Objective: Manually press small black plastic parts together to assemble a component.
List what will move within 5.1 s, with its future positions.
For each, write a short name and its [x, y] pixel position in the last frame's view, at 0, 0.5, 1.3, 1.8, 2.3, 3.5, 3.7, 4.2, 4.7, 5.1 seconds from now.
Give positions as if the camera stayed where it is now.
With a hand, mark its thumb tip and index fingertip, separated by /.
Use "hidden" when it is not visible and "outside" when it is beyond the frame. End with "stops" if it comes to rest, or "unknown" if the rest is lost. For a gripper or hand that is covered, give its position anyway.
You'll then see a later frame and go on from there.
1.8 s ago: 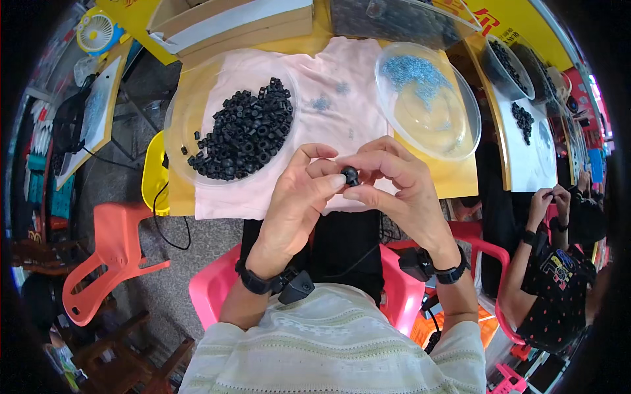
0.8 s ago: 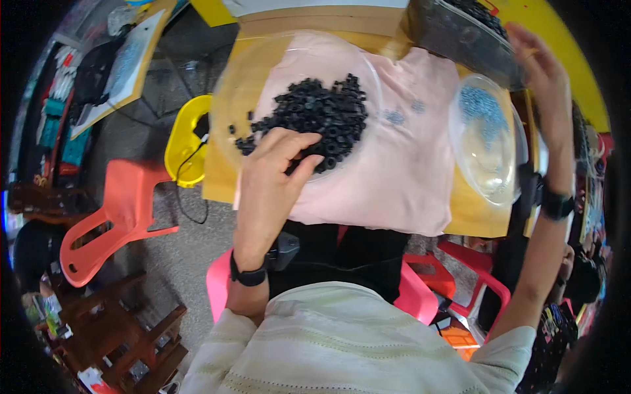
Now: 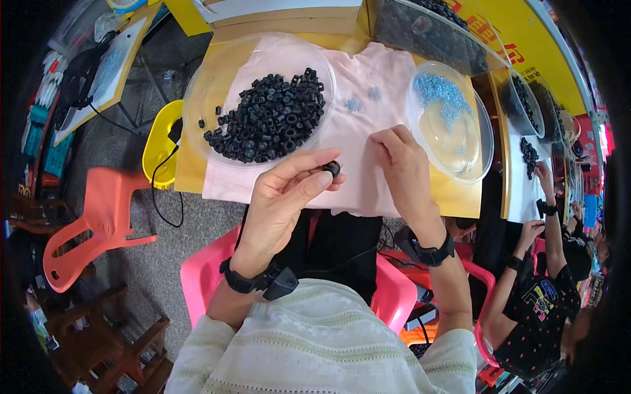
round black plastic cap: [331, 168] [352, 183] [362, 182] [355, 169] [367, 191] [362, 177] [365, 182] [371, 189] [367, 187] [367, 182]
tiny metal spring: hidden [384, 157] [370, 177] hidden hidden hidden hidden hidden hidden hidden
left hand: [323, 179]/[329, 150] [344, 195]/[348, 171] [355, 189]/[357, 172] [346, 172]/[354, 161] [357, 194]/[366, 184] [353, 185]/[358, 164] [356, 191]/[359, 170] [365, 198]/[366, 177] [357, 194]/[362, 179] [355, 190]/[360, 174]
right hand: [382, 149]/[381, 142] [387, 159]/[386, 150] [376, 187]/[377, 175] [365, 140]/[364, 127] [306, 81]/[305, 82] [394, 183]/[391, 172] [393, 191]/[391, 180] [391, 193]/[393, 180] [385, 188]/[382, 176] [396, 183]/[391, 168]

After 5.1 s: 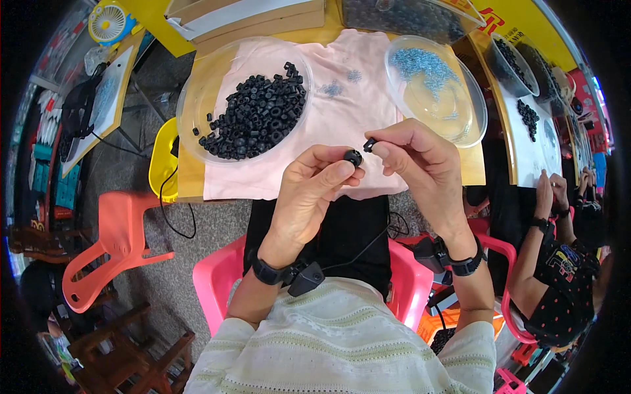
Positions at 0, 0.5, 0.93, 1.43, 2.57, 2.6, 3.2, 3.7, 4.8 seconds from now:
round black plastic cap: [353, 158] [355, 160] [364, 162] [371, 163] outside outside hidden hidden hidden
left hand: [342, 166]/[345, 151] [345, 168]/[347, 153] [356, 165]/[359, 157] [360, 160]/[366, 163] [200, 118]/[202, 113] [195, 118]/[196, 111] [216, 132]/[221, 117] [235, 123]/[234, 112] [269, 121]/[265, 109]
right hand: [380, 151]/[372, 137] [374, 161]/[371, 147] [370, 177]/[372, 147] [375, 174]/[380, 148] outside outside [348, 96]/[344, 88] [337, 99]/[339, 91] [354, 110]/[354, 108]

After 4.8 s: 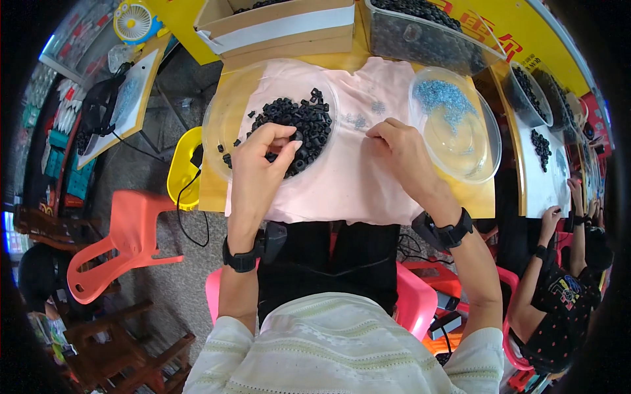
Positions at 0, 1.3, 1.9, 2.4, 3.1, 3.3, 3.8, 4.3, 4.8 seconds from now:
small black plastic clip: hidden hidden hidden hidden hidden [311, 91] [406, 155] [402, 188] [399, 196]
left hand: [295, 147]/[291, 134] [370, 195]/[382, 182] [360, 191]/[374, 180] [368, 192]/[379, 186] [371, 197]/[381, 193] [366, 195]/[377, 190] [366, 193]/[377, 183] [373, 202]/[381, 189] [374, 203]/[384, 190]
right hand: [376, 141]/[376, 138] [397, 192]/[392, 186] [379, 199]/[383, 181] [331, 99]/[327, 96] [316, 103]/[314, 104] [314, 94]/[314, 87] [412, 158]/[401, 146] [411, 192]/[400, 177] [407, 203]/[399, 187]

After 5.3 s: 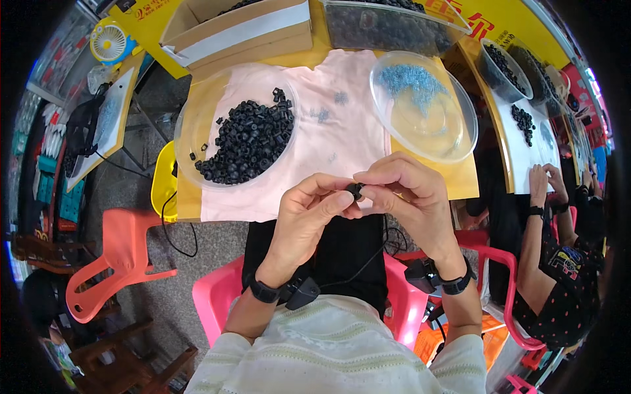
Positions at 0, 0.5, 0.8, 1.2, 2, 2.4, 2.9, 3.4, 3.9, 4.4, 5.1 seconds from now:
round black plastic cap: [352, 189] [353, 191] [351, 186] [356, 187] [357, 181] [354, 179] [342, 190] outside hidden hidden hidden
round black plastic cap: hidden hidden hidden hidden hidden hidden hidden hidden hidden [255, 155] [334, 193]
tiny metal spring: hidden hidden hidden hidden hidden hidden hidden hidden [325, 155] [340, 163] [370, 179]
right hand: [367, 192]/[362, 179] [368, 188]/[362, 175] [362, 186]/[359, 170] [360, 199]/[364, 171] [358, 194]/[361, 165] [353, 195]/[355, 161] [343, 203]/[346, 176] outside [358, 116]/[352, 103] [348, 167]/[344, 161] [380, 182]/[374, 169]

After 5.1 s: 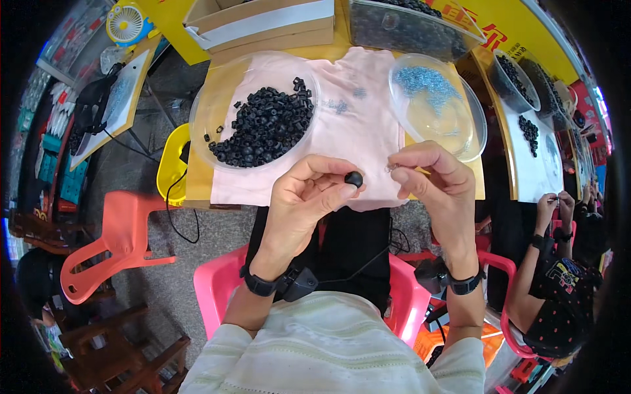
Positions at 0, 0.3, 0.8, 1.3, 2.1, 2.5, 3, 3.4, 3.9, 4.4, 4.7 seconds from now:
round black plastic cap: [353, 179] [360, 186] [364, 185] [350, 176] [359, 184] [360, 185] [354, 176] [342, 167] [342, 161] [359, 163] [364, 167]
small black plastic clip: hidden hidden hidden hidden hidden [291, 94] [320, 108] [363, 149] [367, 145] [374, 155] [376, 161]
tiny metal spring: [391, 166] [376, 179] [374, 181] hidden hidden hidden hidden hidden hidden hidden hidden
left hand: [348, 192]/[348, 160] [354, 197]/[354, 165] [358, 198]/[349, 162] [340, 184]/[338, 168] [353, 191]/[353, 177] [353, 192]/[355, 177] [346, 184]/[348, 168] [335, 172]/[335, 156] [333, 166]/[337, 152] [351, 170]/[353, 151] [356, 175]/[356, 156]
right hand: [398, 172]/[393, 159] [387, 187]/[382, 169] [379, 192]/[377, 176] [367, 170]/[364, 147] [310, 81]/[308, 80] [301, 91]/[300, 88] [328, 116]/[330, 107] [372, 158]/[372, 144] [369, 152]/[370, 144] [380, 160]/[374, 147] [383, 168]/[377, 153]

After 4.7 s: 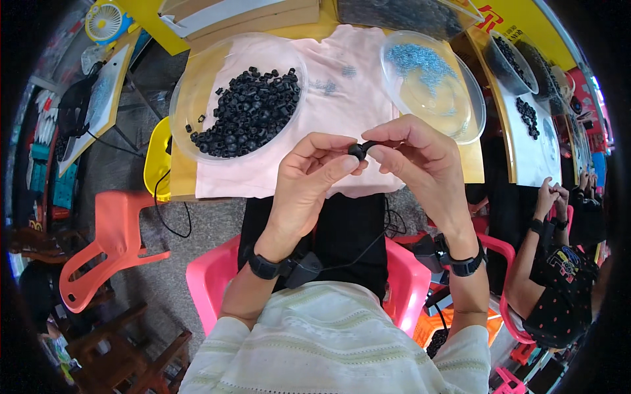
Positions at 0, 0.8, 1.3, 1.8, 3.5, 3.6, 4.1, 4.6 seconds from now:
left hand: [349, 161]/[348, 140] [350, 164]/[351, 143] [352, 170]/[352, 152] [351, 163]/[353, 146] [361, 169]/[355, 151] [361, 168]/[354, 151] [356, 164]/[353, 149] [353, 161]/[353, 150]
right hand: [377, 152]/[371, 136] [384, 147]/[380, 133] [377, 160]/[372, 144] [376, 158]/[375, 139] [386, 152]/[380, 138] [383, 156]/[383, 139] [375, 158]/[377, 139] [366, 170]/[372, 140]

